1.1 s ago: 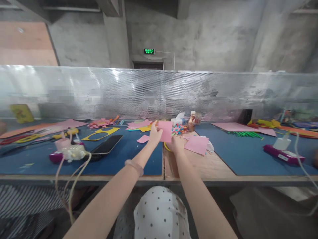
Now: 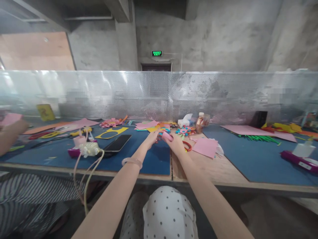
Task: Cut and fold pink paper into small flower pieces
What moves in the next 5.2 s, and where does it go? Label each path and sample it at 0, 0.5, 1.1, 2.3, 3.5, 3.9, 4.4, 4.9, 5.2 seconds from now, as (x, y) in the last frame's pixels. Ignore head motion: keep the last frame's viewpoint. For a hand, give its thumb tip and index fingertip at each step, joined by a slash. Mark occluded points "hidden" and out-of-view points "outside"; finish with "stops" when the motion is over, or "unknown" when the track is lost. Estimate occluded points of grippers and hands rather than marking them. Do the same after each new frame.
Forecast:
pink paper square: (167, 137) (170, 139) (171, 139) (171, 139) (170, 139) (170, 139) (171, 140) (171, 142) (170, 143)
left hand: (160, 128)/(165, 132) (168, 135)/(167, 138) (168, 138)/(167, 138) (168, 139)/(167, 138) (168, 139)/(167, 138) (168, 139)/(167, 138) (169, 140)/(167, 139) (168, 142)/(167, 141) (167, 144)/(167, 143)

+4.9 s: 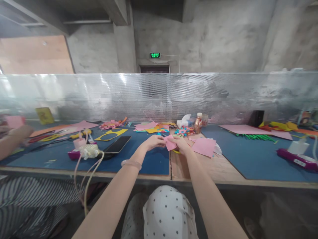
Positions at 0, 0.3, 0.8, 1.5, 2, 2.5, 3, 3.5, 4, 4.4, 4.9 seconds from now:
pink paper square: (170, 143) (169, 143) (166, 146) (166, 149) (165, 150) (165, 145) (164, 142) (163, 140) (165, 137) (163, 134) (162, 133)
left hand: (167, 143)/(166, 142) (166, 144)/(166, 144) (163, 146)/(163, 145) (163, 148)/(162, 147) (166, 145)/(164, 147) (165, 141)/(164, 142) (164, 137)/(164, 139) (163, 135)/(162, 138) (165, 136)/(164, 139) (162, 134)/(161, 137) (163, 133)/(161, 136)

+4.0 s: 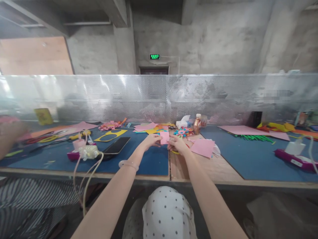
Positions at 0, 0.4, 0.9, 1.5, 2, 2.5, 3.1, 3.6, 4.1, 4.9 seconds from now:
left hand: (164, 137)/(163, 140) (162, 135)/(160, 138) (162, 134)/(160, 137) (164, 137)/(162, 137) (163, 138)/(164, 132) (162, 140)/(164, 138) (163, 143)/(163, 142) (162, 139)/(162, 137) stops
right hand: (166, 140)/(167, 135) (169, 137)/(169, 136) (165, 138)/(163, 137) (167, 137)/(166, 132) (167, 135)/(166, 134) (166, 137)/(168, 140) (168, 135)/(170, 139) (166, 137)/(167, 140) (164, 139)/(165, 143) (165, 137)/(168, 141)

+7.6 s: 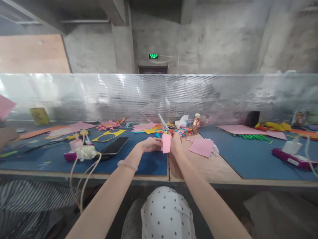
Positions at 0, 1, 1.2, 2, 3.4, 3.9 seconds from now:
pink paper square: (166, 143) (161, 138) (157, 115) (162, 105) (173, 114) (174, 115)
scissors with yellow and red handles: hidden (178, 129) (182, 128) (172, 135) (174, 133) (176, 133)
left hand: (164, 146)/(167, 143) (159, 138)/(161, 137) (156, 118)/(155, 119) (159, 107)/(157, 109) (168, 115)/(166, 118) (168, 116)/(167, 119)

